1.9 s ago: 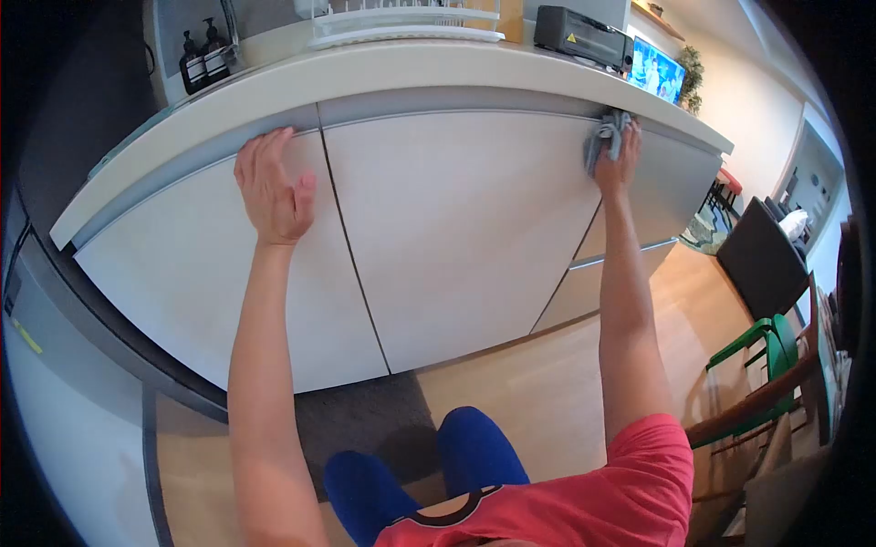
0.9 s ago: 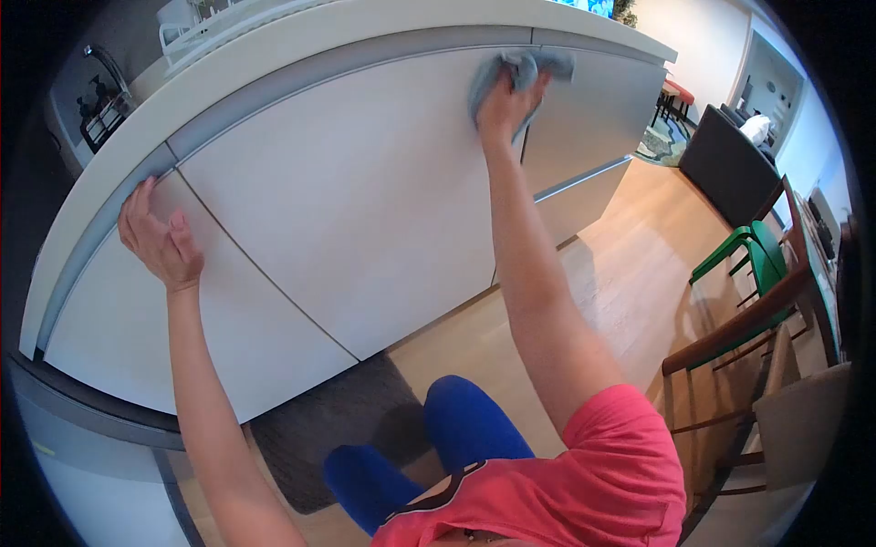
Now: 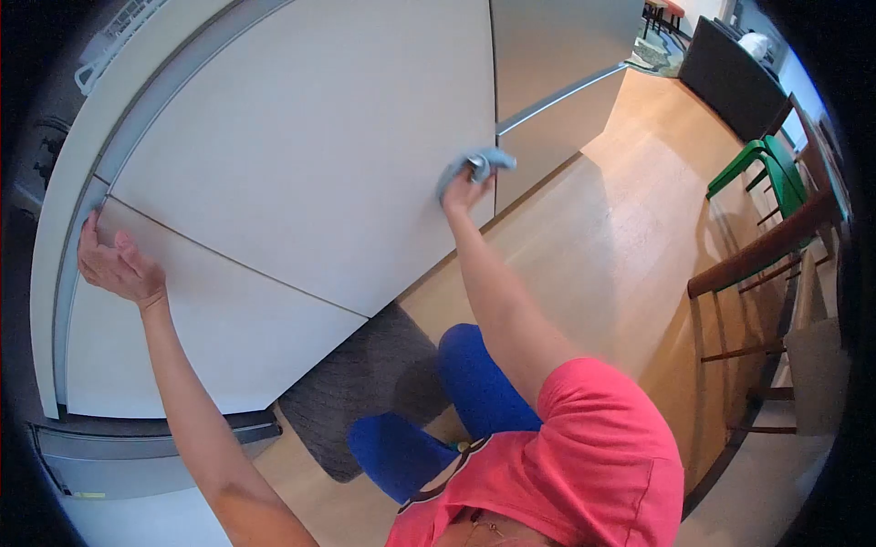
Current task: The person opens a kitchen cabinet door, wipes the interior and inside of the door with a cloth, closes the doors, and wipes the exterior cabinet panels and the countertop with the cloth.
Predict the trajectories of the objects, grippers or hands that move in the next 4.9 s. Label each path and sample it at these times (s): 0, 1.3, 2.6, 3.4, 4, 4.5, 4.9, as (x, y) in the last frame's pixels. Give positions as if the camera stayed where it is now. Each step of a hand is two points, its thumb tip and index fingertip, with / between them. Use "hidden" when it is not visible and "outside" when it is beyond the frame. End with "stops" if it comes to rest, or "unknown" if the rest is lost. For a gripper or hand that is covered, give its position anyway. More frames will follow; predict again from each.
light blue cleaning cloth: (474, 170) (473, 198) (461, 231) (468, 202) (440, 260) (409, 295) (430, 267)
left hand: (118, 230)/(93, 210) (128, 222)/(99, 207) (130, 226)/(100, 217) (108, 238)/(83, 239) (101, 240)/(89, 237) (111, 232)/(86, 228) (111, 224)/(91, 216)
right hand: (468, 159)/(492, 159) (461, 193)/(472, 187) (450, 231)/(456, 224) (439, 210)/(452, 196) (420, 250)/(414, 253) (389, 292)/(393, 288) (410, 265)/(428, 257)

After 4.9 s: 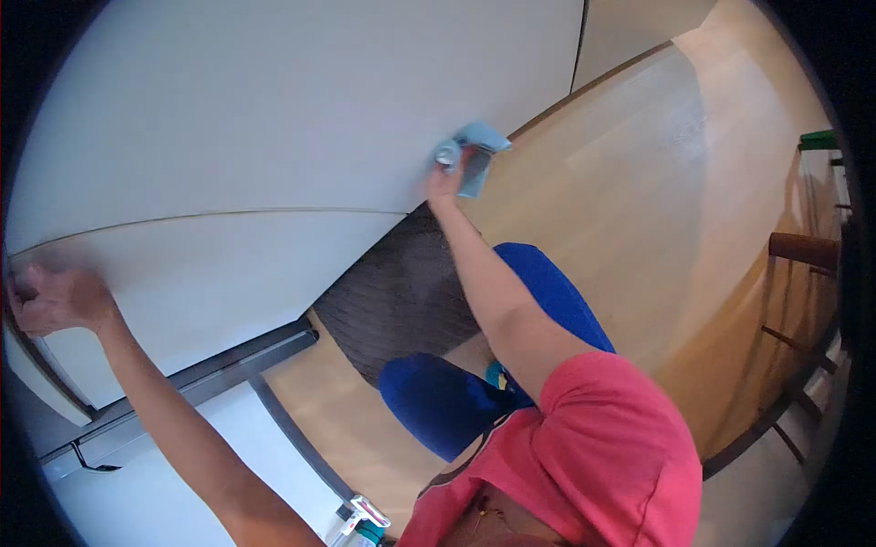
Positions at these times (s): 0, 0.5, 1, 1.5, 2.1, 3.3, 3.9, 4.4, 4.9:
light blue cleaning cloth: (472, 153) (654, 184) (498, 194) hidden hidden (103, 402) hidden (96, 407) (59, 358)
right hand: (445, 151)/(470, 140) (642, 181)/(661, 178) (509, 200)/(500, 187) unknown

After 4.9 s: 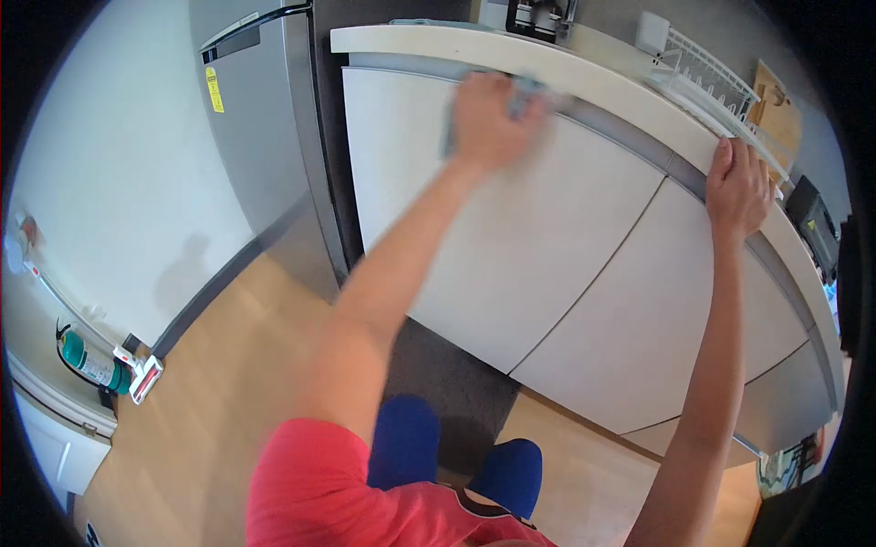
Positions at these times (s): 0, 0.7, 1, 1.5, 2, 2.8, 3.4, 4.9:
light blue cleaning cloth: (509, 107) (433, 60) (457, 164) (603, 230) (388, 126) (377, 188) (581, 212) (418, 282)
left hand: (543, 104)/(510, 88) (454, 51)/(433, 35) (454, 144)/(441, 132) (601, 247)/(619, 227) (414, 105)/(382, 97) (390, 176)/(363, 165) (599, 242)/(587, 198) (420, 269)/(409, 268)

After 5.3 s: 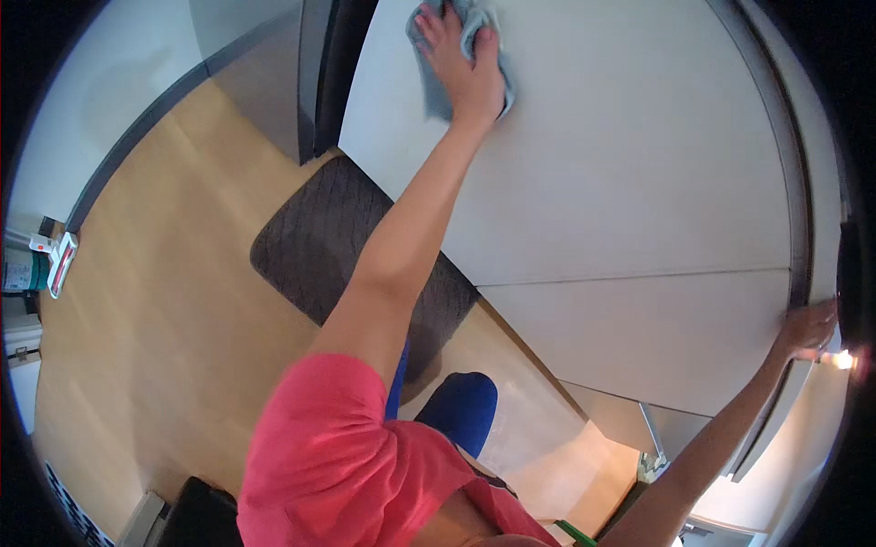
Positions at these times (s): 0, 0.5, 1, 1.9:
light blue cleaning cloth: (463, 52) (373, 140) (369, 158) (377, 173)
left hand: (490, 37)/(439, 4) (389, 131)/(387, 123) (381, 153)/(372, 147) (381, 155)/(380, 153)

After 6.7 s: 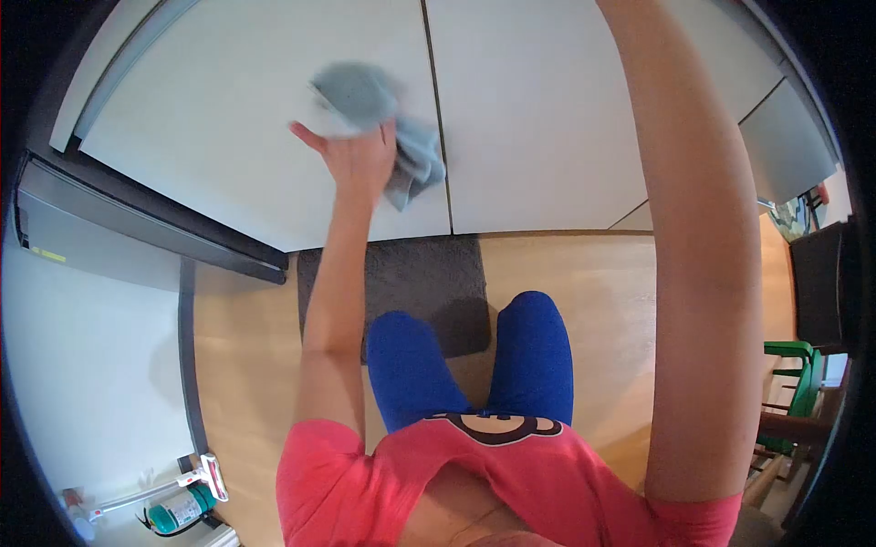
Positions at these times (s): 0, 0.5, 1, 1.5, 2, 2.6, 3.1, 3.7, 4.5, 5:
light blue cleaning cloth: hidden hidden (426, 221) (423, 152) (441, 233) (437, 239) (338, 192) (277, 104) (229, 190) (225, 29)

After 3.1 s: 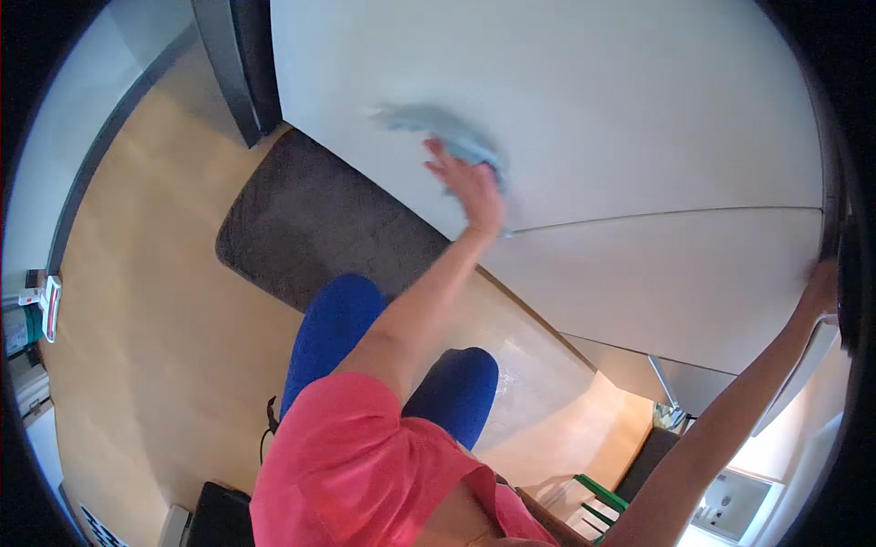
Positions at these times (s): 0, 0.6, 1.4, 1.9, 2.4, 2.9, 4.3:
light blue cleaning cloth: (449, 139) (562, 28) (354, 10) (739, 17) hidden hidden hidden
left hand: (483, 164)/(436, 141) (683, 71)/(636, 26) outside unknown

